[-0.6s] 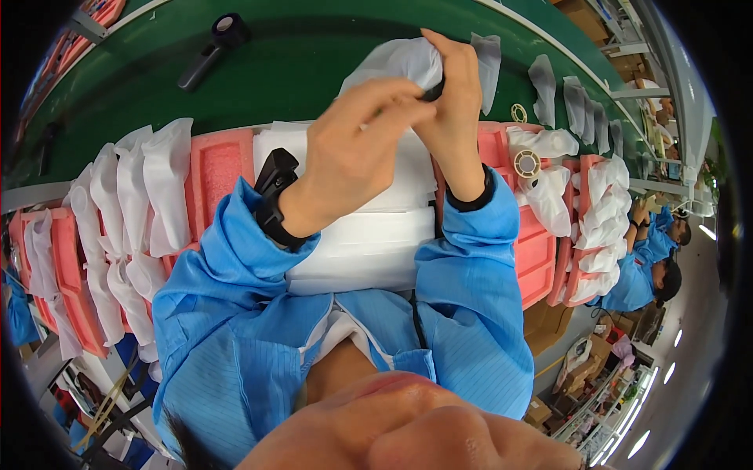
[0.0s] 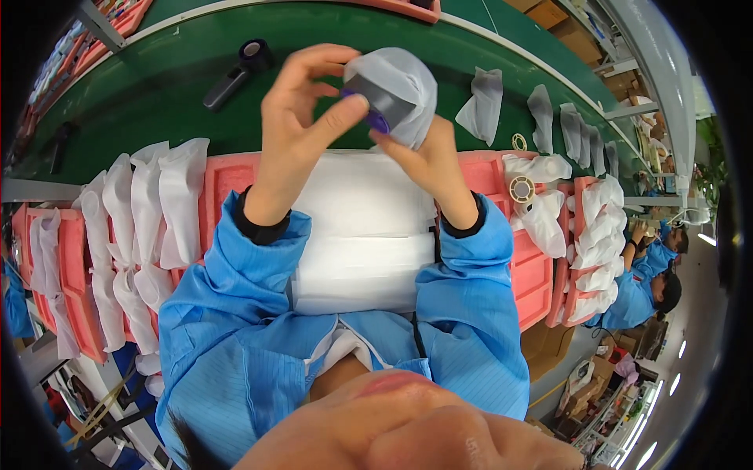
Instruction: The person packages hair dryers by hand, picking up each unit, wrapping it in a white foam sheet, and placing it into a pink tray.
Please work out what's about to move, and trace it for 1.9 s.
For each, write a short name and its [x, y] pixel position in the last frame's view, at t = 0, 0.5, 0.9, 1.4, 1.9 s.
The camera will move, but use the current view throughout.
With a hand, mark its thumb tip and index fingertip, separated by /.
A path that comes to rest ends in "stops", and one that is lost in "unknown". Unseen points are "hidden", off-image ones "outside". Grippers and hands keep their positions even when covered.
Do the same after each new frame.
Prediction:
hair dryer in white foam sleeve: [391, 96] [354, 97] [423, 83] [373, 86] [373, 86]
gray and purple hair dryer: [239, 73] [239, 73] [239, 73] [239, 73] [348, 56]
left hand: [372, 124]/[360, 66] [357, 93]/[341, 85] [411, 175]/[404, 162] [413, 196]/[410, 187] [406, 124]/[385, 121]
right hand: [372, 149]/[384, 106] [390, 136]/[389, 110] [434, 113]/[443, 88] [302, 63]/[306, 24] [424, 72]/[468, 38]

